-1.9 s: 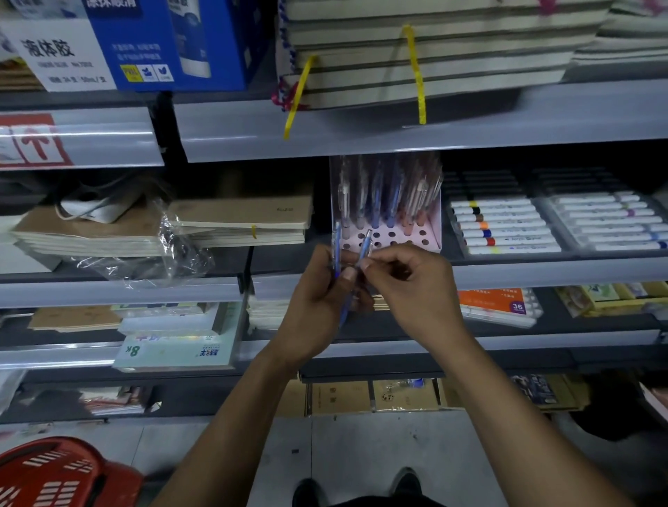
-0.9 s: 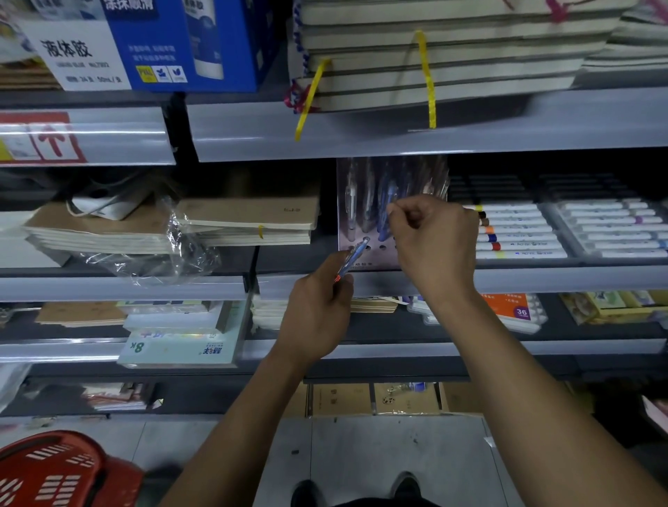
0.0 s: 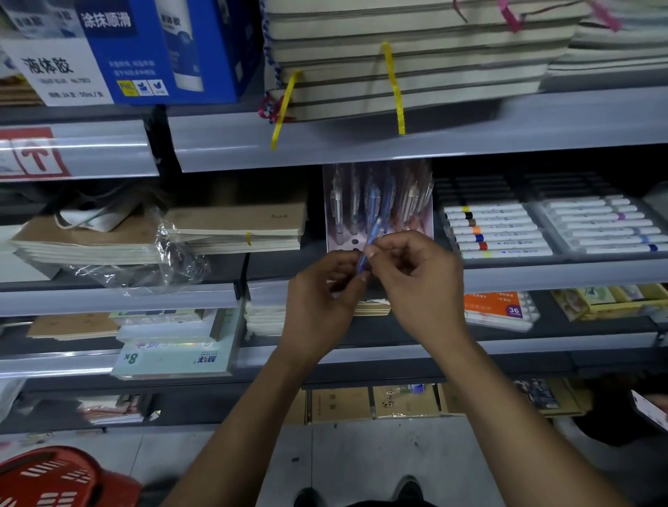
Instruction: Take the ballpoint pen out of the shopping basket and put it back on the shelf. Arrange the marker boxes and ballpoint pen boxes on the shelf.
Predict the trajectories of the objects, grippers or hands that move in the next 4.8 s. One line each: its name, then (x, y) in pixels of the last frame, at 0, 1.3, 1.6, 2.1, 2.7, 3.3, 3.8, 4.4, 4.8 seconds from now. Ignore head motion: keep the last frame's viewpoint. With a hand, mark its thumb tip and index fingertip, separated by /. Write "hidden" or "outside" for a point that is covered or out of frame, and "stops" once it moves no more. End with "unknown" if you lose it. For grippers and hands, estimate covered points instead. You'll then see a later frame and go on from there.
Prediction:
blue ballpoint pen: (368, 247) (395, 211) (390, 213) (391, 212) (391, 212) (391, 212) hidden hidden hidden
left hand: (363, 273)/(366, 259) (353, 287)/(357, 251) (355, 287)/(356, 251) (334, 292)/(336, 276) (419, 321)/(423, 309) outside outside outside outside
right hand: (371, 248)/(374, 243) (403, 204)/(398, 214) (399, 213)/(395, 221) (393, 278)/(393, 265) (475, 339)/(483, 312) outside outside outside outside

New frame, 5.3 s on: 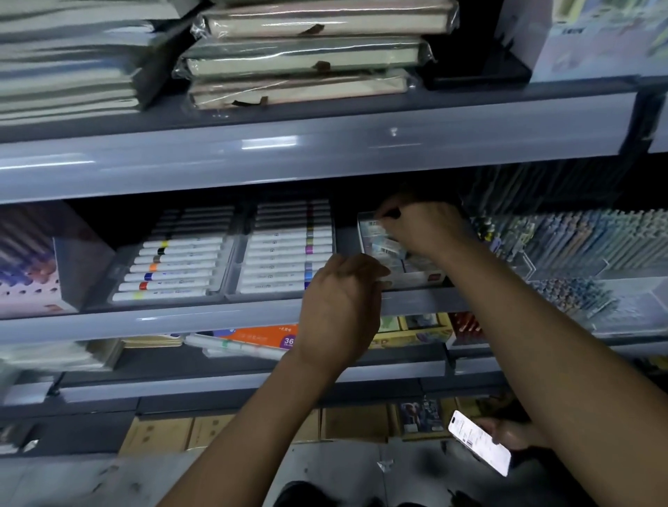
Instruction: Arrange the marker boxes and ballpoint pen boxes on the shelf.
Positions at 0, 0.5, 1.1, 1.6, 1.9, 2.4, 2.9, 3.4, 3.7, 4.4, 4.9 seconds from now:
marker box with orange bear label: (232, 254) (232, 254) (232, 254) (232, 254) (232, 254) (232, 254) (232, 254) (231, 251) (234, 252) (232, 250) (211, 250)
left hand: (370, 284)/(382, 272) (382, 284)/(390, 267) (378, 283)/(390, 267) (375, 285)/(391, 264) (374, 284)/(389, 266) (377, 282)/(390, 263) (322, 274)/(332, 261) (196, 255)/(201, 246) (207, 259)/(206, 233) (177, 261)/(144, 253) (124, 212)/(122, 225)
right hand: (380, 217)/(376, 212) (411, 219)/(409, 215) (415, 212)/(406, 211) (388, 242)/(392, 235) (387, 236)/(382, 225) (381, 225)/(376, 222) (350, 230)/(352, 215) (248, 255)/(275, 228) (235, 259)/(269, 226) (258, 256)/(296, 225) (237, 272)/(264, 239)

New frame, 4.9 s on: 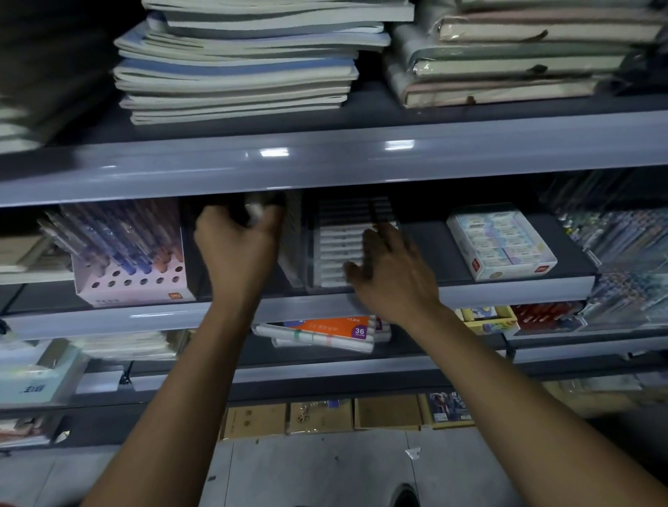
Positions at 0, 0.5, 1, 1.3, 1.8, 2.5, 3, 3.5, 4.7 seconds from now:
marker box with orange bear label: (329, 243) (343, 242) (344, 239) (339, 237) (324, 276) (344, 324) (355, 334) (347, 318) (396, 236)
left hand: (273, 204)/(267, 217) (406, 280)/(381, 260) (324, 245)/(289, 250) (313, 242)/(291, 232) (326, 322)/(295, 301) (287, 279)/(265, 302) (294, 303)/(273, 328) (280, 224)/(263, 225) (381, 279)/(374, 257)
right hand: (350, 264)/(366, 232) (424, 247)/(420, 233) (375, 268)/(395, 286) (380, 268)/(390, 289) (400, 268)/(412, 252) (420, 294)/(417, 270) (415, 280)/(426, 288) (407, 292)/(411, 292) (418, 269)/(445, 257)

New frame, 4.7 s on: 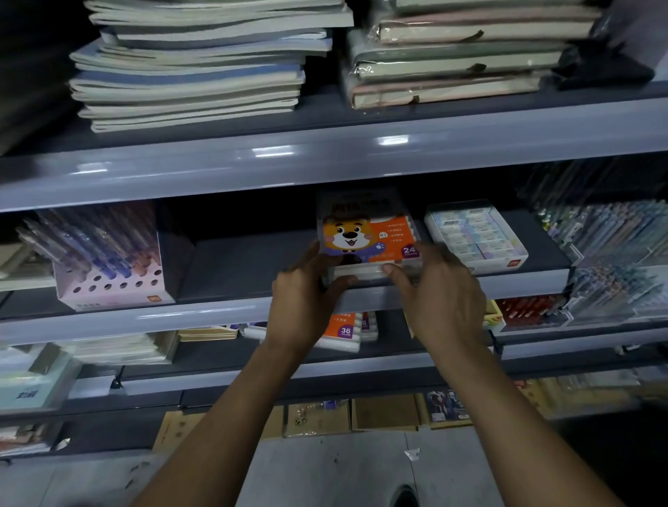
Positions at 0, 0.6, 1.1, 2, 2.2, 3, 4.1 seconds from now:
pink pen display box: (115, 258) (115, 258) (115, 258) (115, 258) (115, 258) (204, 248) (246, 245)
left hand: (353, 276)/(347, 255) (355, 273)/(349, 255) (323, 283)/(322, 271) (42, 299)/(46, 295) (43, 288)/(51, 290) (140, 270)/(144, 293) (202, 288)/(198, 283)
right hand: (389, 265)/(417, 253) (390, 276)/(397, 255) (373, 274)/(374, 259) (155, 281)/(167, 277) (148, 271)/(170, 278) (249, 254)/(260, 274) (291, 278)/(298, 269)

